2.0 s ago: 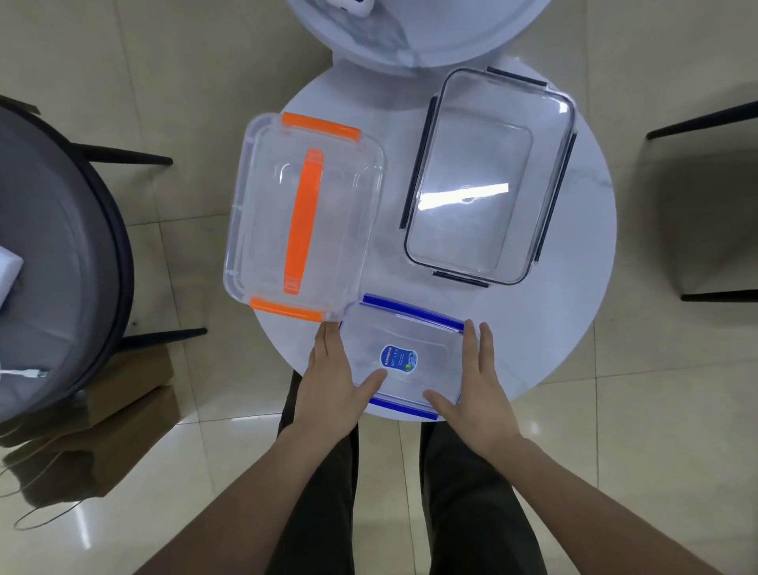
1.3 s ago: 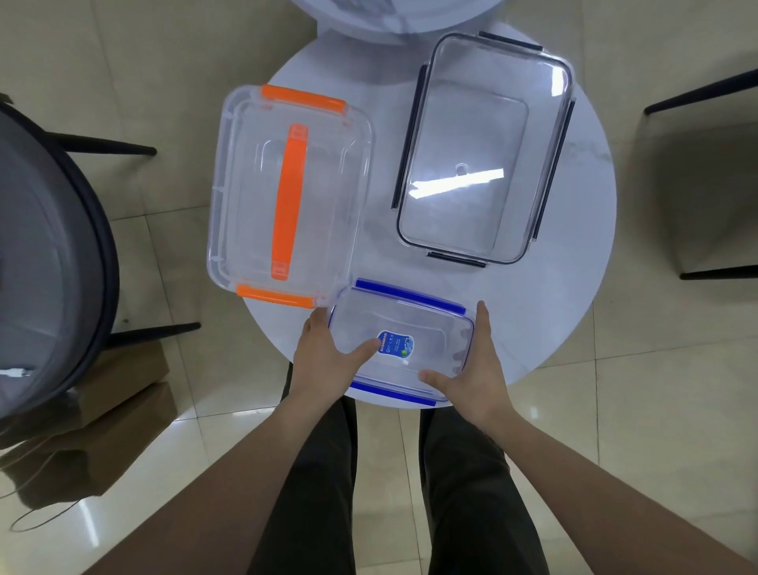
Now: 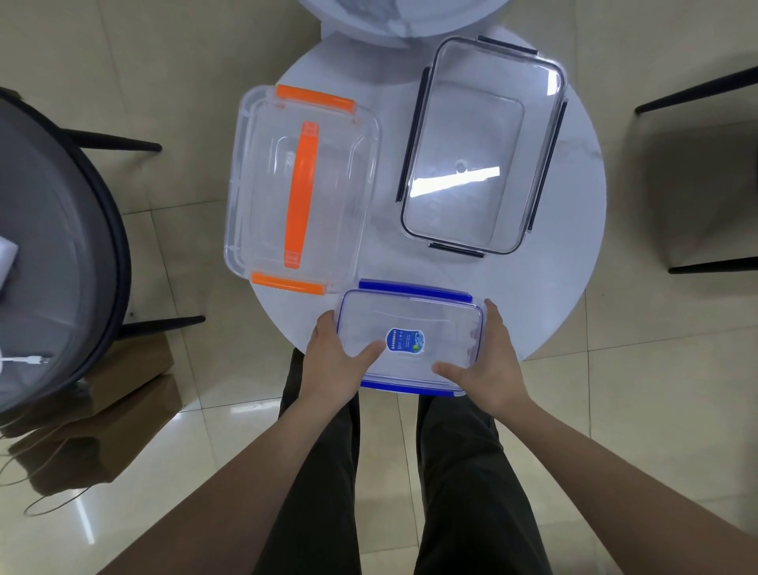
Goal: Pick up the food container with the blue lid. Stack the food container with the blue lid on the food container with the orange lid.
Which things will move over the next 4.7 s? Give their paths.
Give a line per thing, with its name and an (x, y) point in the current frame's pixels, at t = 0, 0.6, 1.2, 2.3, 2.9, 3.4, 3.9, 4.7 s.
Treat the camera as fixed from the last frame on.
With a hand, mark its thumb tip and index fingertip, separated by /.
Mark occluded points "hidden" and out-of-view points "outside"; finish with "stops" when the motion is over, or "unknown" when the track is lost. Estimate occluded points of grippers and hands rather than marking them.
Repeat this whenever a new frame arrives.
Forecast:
clear food container with blue clips: (409, 339) (432, 358) (443, 348) (434, 266) (376, 248) (314, 223) (280, 182) (275, 177)
left hand: (382, 336)/(347, 309) (381, 351)/(353, 337) (385, 344)/(363, 339) (382, 315)/(359, 285) (320, 284)/(292, 253) (248, 271)/(247, 246) (231, 238)/(231, 222) (228, 230)/(226, 215)
right hand: (428, 362)/(475, 304) (467, 366)/(502, 320) (485, 350)/(519, 302) (441, 316)/(464, 280) (407, 290)/(422, 258) (364, 248)/(371, 227) (327, 194)/(344, 189) (320, 186)/(339, 183)

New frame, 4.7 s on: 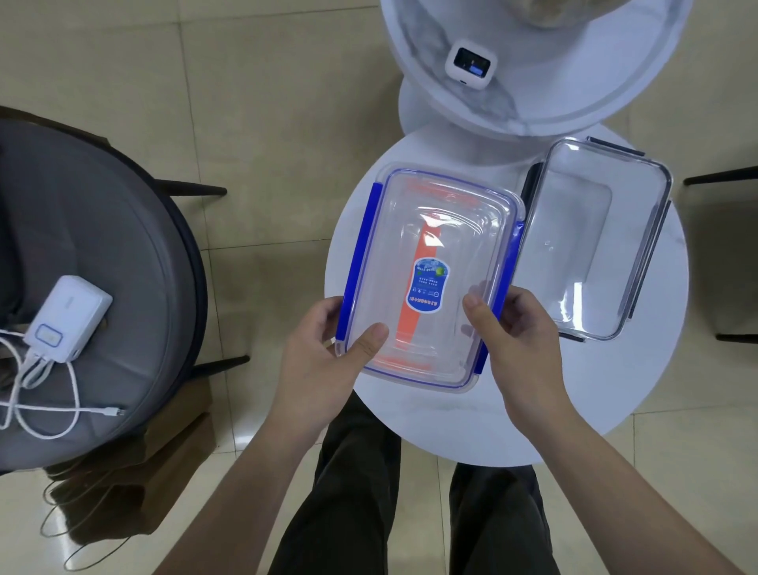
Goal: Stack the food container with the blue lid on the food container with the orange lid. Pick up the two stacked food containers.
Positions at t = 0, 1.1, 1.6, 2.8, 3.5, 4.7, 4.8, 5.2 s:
clear food container with blue clips: (430, 280) (429, 282) (429, 281) (429, 276) (423, 275) (390, 171) (390, 164) (385, 192)
clear food container with orange handle: (419, 276) (419, 276) (419, 276) (419, 276) (414, 284) (458, 303) stops
left hand: (383, 330)/(359, 302) (388, 333)/(362, 303) (381, 332)/(358, 304) (370, 343)/(349, 320) (373, 356)/(354, 320) (309, 167)/(310, 176) (363, 151)/(322, 160) (347, 232)/(332, 218)
right hand: (478, 294)/(483, 284) (468, 294)/(485, 286) (470, 296)/(480, 286) (452, 350)/(461, 327) (420, 372)/(434, 346) (504, 335)/(505, 348) (501, 340)/(507, 347) (497, 347)/(503, 349)

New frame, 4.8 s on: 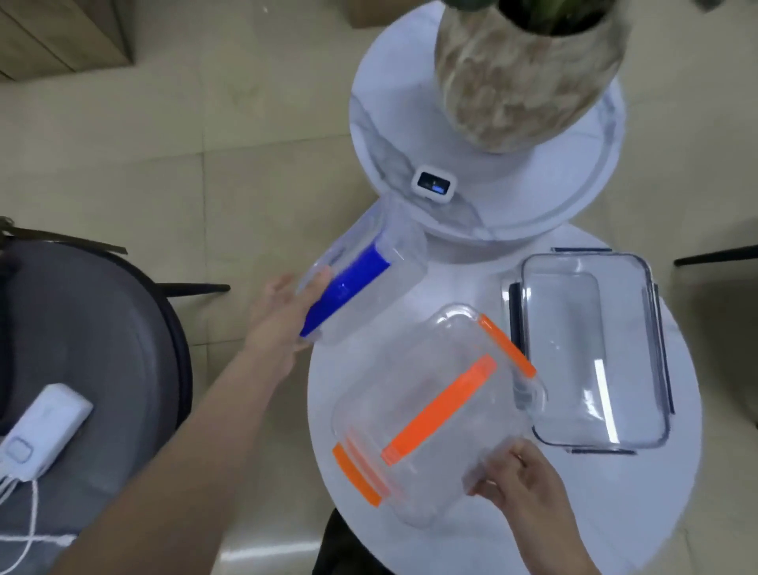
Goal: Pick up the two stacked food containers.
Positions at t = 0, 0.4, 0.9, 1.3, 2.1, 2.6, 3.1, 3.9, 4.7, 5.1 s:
clear food container with blue clips: (361, 270) (363, 293) (295, 293) (443, 403) (436, 406) (436, 404) (437, 402) (438, 401) (433, 404) (431, 403)
clear food container with orange handle: (438, 411) (435, 410) (429, 408) stops
left hand: (331, 263)/(300, 268) (326, 334)/(312, 319) (240, 370)/(248, 357) (371, 492)/(354, 459) (367, 473)/(344, 448) (368, 473)/(337, 449) (377, 472)/(315, 431) (367, 477)/(318, 439) (364, 483)/(342, 432) (370, 481)/(340, 436)
right hand: (488, 450)/(494, 459) (485, 458)/(490, 461) (473, 458)/(476, 463) (506, 460)/(495, 450) (554, 377)/(535, 367) (553, 378)/(528, 376) (524, 373)/(500, 363) (525, 373)/(499, 363) (518, 373)/(495, 367) (518, 373)/(490, 375)

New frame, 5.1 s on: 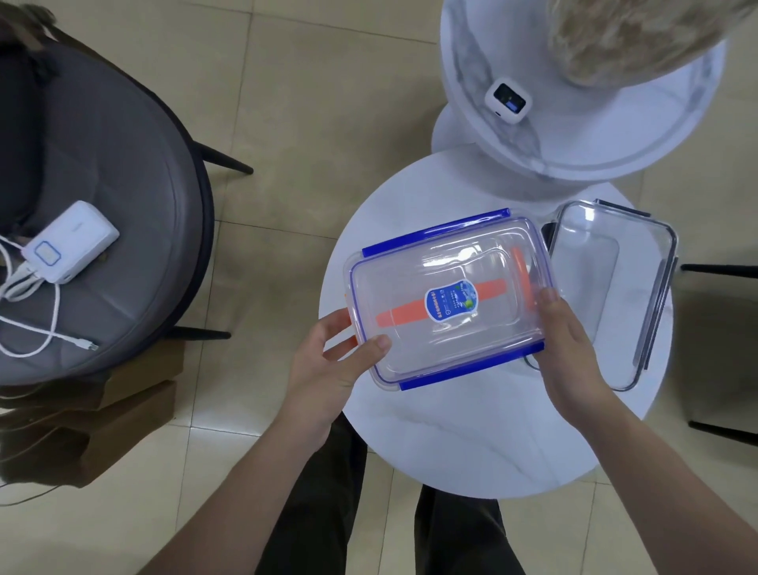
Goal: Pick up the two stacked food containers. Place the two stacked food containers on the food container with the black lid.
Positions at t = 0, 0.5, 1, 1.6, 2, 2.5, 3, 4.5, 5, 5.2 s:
clear food container with blue clips: (451, 300) (457, 299) (458, 299) (451, 296) (474, 279) (623, 278) (702, 295) (744, 283) stops
clear food container with orange handle: (442, 305) (442, 305) (446, 302) (440, 299) (458, 285) (587, 281) (656, 299) (675, 290) stops
left hand: (396, 336)/(363, 308) (339, 288)/(342, 292) (357, 288)/(367, 267) (358, 298)/(365, 267) (349, 284)/(365, 244) (465, 285)/(490, 244) (578, 320)/(566, 287) (569, 323)/(565, 315) (598, 361)/(586, 352) (602, 366)/(586, 356)
right hand: (545, 285)/(516, 285) (563, 310)/(546, 301) (505, 342)/(517, 326) (500, 340)/(517, 317) (532, 335)/(553, 306) (667, 345)/(681, 306) (741, 340)/(741, 305) (687, 407)/(685, 390) (732, 390)/(725, 367) (733, 392)/(727, 371)

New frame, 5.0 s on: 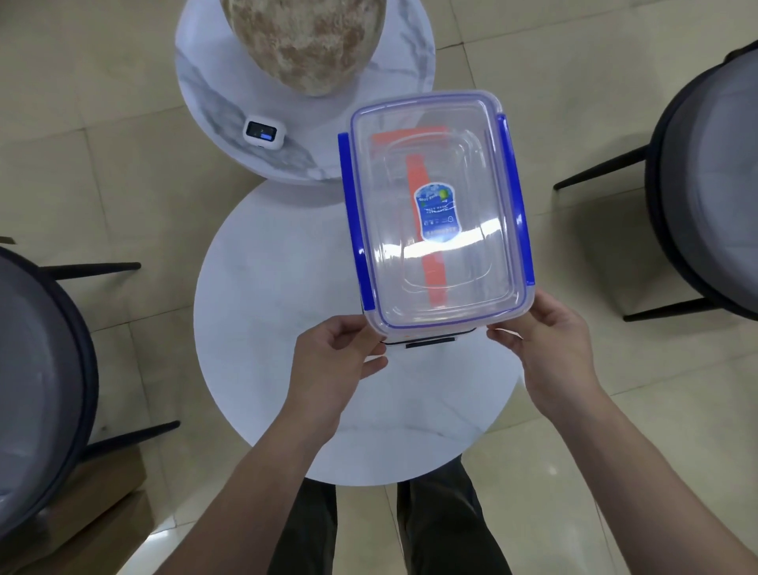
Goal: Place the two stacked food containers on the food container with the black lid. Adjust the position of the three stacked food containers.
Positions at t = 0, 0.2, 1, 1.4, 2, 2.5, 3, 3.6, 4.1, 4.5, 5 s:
clear food container with blue clips: (437, 213) (441, 217) (441, 218) (441, 216) (447, 217) (447, 217) (466, 220) (471, 220) (466, 253) (496, 248) (481, 245)
clear food container with orange handle: (428, 230) (430, 234) (433, 234) (432, 233) (439, 233) (439, 233) (441, 234) (444, 234) (440, 263) (457, 256) (445, 254)
clear food container with black clips: (424, 263) (424, 263) (424, 263) (424, 263) (424, 263) (424, 263) (413, 258) (416, 257) (414, 279) (434, 275) (425, 270)
left hand: (379, 324)/(376, 319) (384, 327)/(380, 322) (384, 321)/(384, 323) (382, 325)/(376, 324) (328, 332)/(329, 323) (334, 287)/(336, 285) (362, 240)/(348, 237) (371, 251)/(360, 238) (372, 286)/(355, 282) (394, 300)/(367, 296) (398, 299)/(351, 276)
right hand: (499, 299)/(497, 281) (503, 301)/(502, 283) (498, 303)/(507, 284) (501, 302)/(499, 300) (427, 365)/(413, 370) (372, 341)/(366, 349) (374, 328)/(368, 343) (372, 330)/(368, 343) (403, 354)/(393, 357) (449, 335)/(446, 336) (456, 331)/(458, 337)

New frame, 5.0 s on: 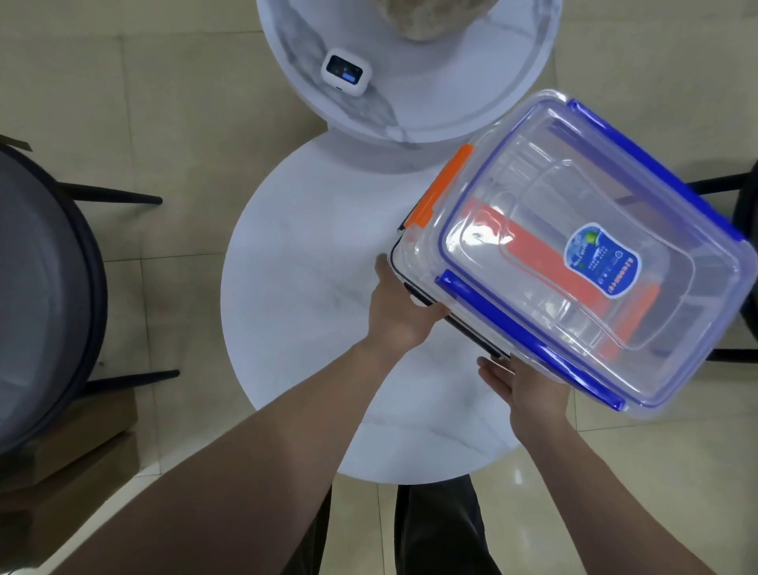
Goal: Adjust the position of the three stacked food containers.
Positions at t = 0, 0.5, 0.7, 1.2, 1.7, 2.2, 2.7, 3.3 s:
clear food container with blue clips: (598, 256) (599, 254) (604, 259) (637, 240) (692, 181) (712, 138) (707, 125) (694, 122)
clear food container with orange handle: (537, 257) (538, 253) (545, 260) (572, 242) (609, 197) (627, 166) (634, 164) (625, 155)
clear food container with black clips: (495, 269) (497, 267) (506, 272) (526, 257) (554, 219) (562, 201) (561, 201) (549, 202)
left hand: (468, 297)/(409, 259) (435, 281)/(410, 258) (429, 271)/(409, 264) (456, 251)/(436, 230) (490, 221)/(462, 173) (499, 201)/(482, 168) (505, 199)/(481, 153) (500, 198)/(482, 207)
right hand: (518, 343)/(512, 348) (509, 369)/(504, 366) (515, 350)/(510, 358) (539, 337)/(528, 337) (560, 301)/(554, 306) (563, 282)/(559, 290) (567, 281)/(583, 291) (569, 277)/(547, 300)

